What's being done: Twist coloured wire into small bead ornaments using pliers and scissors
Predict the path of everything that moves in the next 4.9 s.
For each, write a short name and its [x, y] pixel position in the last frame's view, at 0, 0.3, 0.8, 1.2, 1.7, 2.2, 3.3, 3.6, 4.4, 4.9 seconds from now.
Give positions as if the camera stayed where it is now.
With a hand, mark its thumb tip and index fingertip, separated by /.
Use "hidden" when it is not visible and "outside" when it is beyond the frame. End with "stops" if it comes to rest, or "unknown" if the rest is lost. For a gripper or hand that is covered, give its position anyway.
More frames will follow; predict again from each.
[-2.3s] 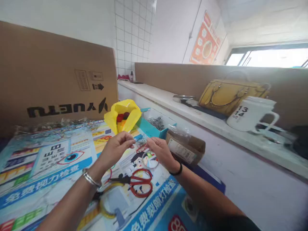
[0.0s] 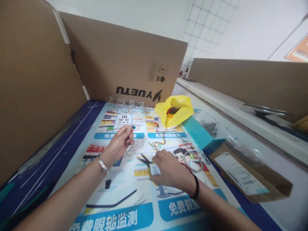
yellow-handled pliers: [150, 165] [149, 165] [149, 158] [154, 151] [154, 158] [154, 158] [154, 159] [154, 154] [156, 152] [157, 152]
thin beaded wire loop: [131, 142] [135, 142] [136, 153] [136, 156] [135, 161] [135, 161] [135, 162] [136, 161] [141, 159] [139, 162]
left hand: [132, 128]/[132, 133] [136, 132]/[135, 138] [141, 138]/[138, 144] [141, 139]/[138, 145] [142, 144]/[139, 149] [142, 145]/[140, 148] [142, 145]/[142, 148] [143, 144]/[141, 147] [146, 146]/[142, 152] [145, 147]/[142, 153]
right hand: [152, 178]/[155, 164] [152, 178]/[152, 167] [153, 171]/[151, 162] [153, 154]/[150, 158] [158, 154]/[150, 163] [158, 155]/[151, 166] [157, 155]/[150, 164] [156, 154]/[151, 162] [157, 156]/[156, 151] [159, 155]/[159, 151]

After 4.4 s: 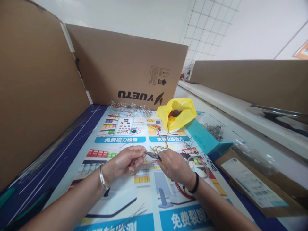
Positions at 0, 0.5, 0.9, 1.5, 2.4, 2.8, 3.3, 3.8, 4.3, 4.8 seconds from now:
yellow-handled pliers: [157, 157] [158, 157] [158, 157] [150, 165] [151, 165] [151, 165] [151, 165] [151, 165] [153, 166] [155, 161]
thin beaded wire loop: [141, 164] [138, 168] [138, 169] [140, 161] [147, 165] [147, 167] [147, 167] [146, 163] [143, 166] [143, 162]
left hand: [146, 151]/[142, 157] [145, 152]/[142, 159] [146, 152]/[142, 159] [138, 146]/[138, 151] [145, 158]/[144, 165] [148, 160]/[145, 168] [146, 162]/[146, 163] [141, 158]/[143, 158] [140, 157]/[142, 157] [141, 154]/[142, 157]
right hand: [159, 161]/[158, 156] [160, 161]/[160, 156] [160, 161]/[160, 156] [151, 170]/[149, 160] [153, 162]/[148, 160] [152, 163]/[147, 161] [152, 165]/[147, 164] unknown

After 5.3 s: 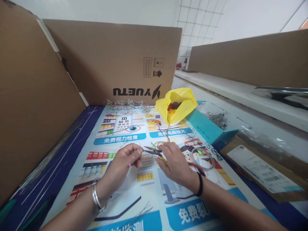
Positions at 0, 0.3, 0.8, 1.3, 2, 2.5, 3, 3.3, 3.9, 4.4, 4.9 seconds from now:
thin beaded wire loop: [138, 160] [140, 160] [142, 161] [144, 160] [145, 162] [145, 161] [144, 160] [144, 159] [143, 160] stops
left hand: [143, 150]/[142, 156] [143, 151]/[144, 156] [143, 152]/[143, 156] [144, 152]/[143, 156] [143, 153]/[143, 155] [143, 151]/[143, 154] [141, 151]/[144, 150] [142, 152]/[144, 149] [141, 152]/[143, 147] [142, 152]/[140, 154] [145, 153]/[140, 153]
right hand: [158, 158]/[157, 148] [158, 159]/[157, 149] [158, 158]/[156, 151] [158, 157]/[157, 152] [158, 158]/[157, 151] [158, 158]/[156, 151] [157, 159]/[155, 153] [157, 159]/[154, 154] [156, 160]/[154, 157] [156, 161]/[154, 158] [156, 162]/[155, 160]

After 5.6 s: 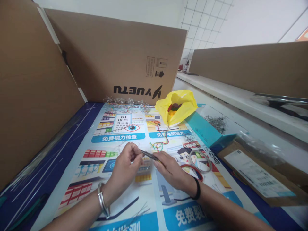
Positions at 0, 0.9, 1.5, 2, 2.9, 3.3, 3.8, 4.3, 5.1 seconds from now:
thin beaded wire loop: [143, 162] [145, 164] [146, 163] [146, 163] [144, 159] [145, 158] [148, 166] [147, 168] [148, 169]
left hand: [142, 154]/[139, 154] [144, 154]/[143, 164] [143, 157]/[143, 161] [144, 158]/[142, 166] [142, 153]/[140, 160] [140, 152]/[142, 157] [148, 160]/[148, 161] [145, 163]/[148, 163] [144, 165]/[147, 168]
right hand: [155, 162]/[150, 159] [156, 161]/[152, 158] [156, 162]/[151, 157] [156, 162]/[153, 160] [156, 161]/[155, 159] [156, 157]/[156, 158] [155, 164]/[154, 165] [154, 165]/[153, 168] [153, 165]/[152, 167]

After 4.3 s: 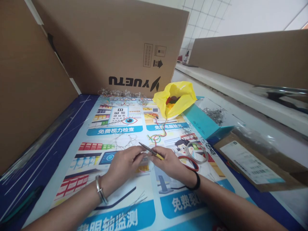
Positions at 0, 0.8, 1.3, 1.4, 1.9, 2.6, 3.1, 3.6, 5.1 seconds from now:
yellow-handled pliers: [154, 153] [154, 154] [154, 154] [154, 154] [158, 148] [156, 149] [156, 150] stops
left hand: [143, 154]/[145, 155] [141, 157]/[144, 159] [140, 157]/[145, 158] [140, 157]/[145, 158] [141, 147]/[142, 151] [141, 147]/[142, 152] [142, 149]/[142, 154] stops
right hand: [151, 157]/[151, 159] [150, 157]/[150, 159] [153, 157]/[151, 158] [153, 157]/[150, 158] [156, 150]/[155, 146] [155, 152]/[154, 148] [153, 153]/[155, 150] [153, 154]/[157, 152] [152, 155]/[153, 152]

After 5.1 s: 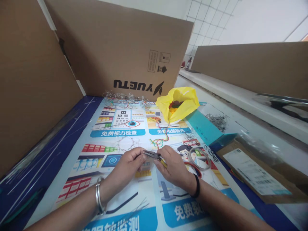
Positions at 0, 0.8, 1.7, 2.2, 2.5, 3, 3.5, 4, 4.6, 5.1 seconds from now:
left hand: [148, 154]/[145, 163] [146, 155]/[147, 161] [140, 153]/[145, 154] [143, 155]/[145, 161] [144, 156]/[145, 162] [144, 157]/[145, 165] [145, 157]/[144, 164] [145, 155]/[142, 161] [147, 155]/[147, 162] [149, 156]/[146, 164]

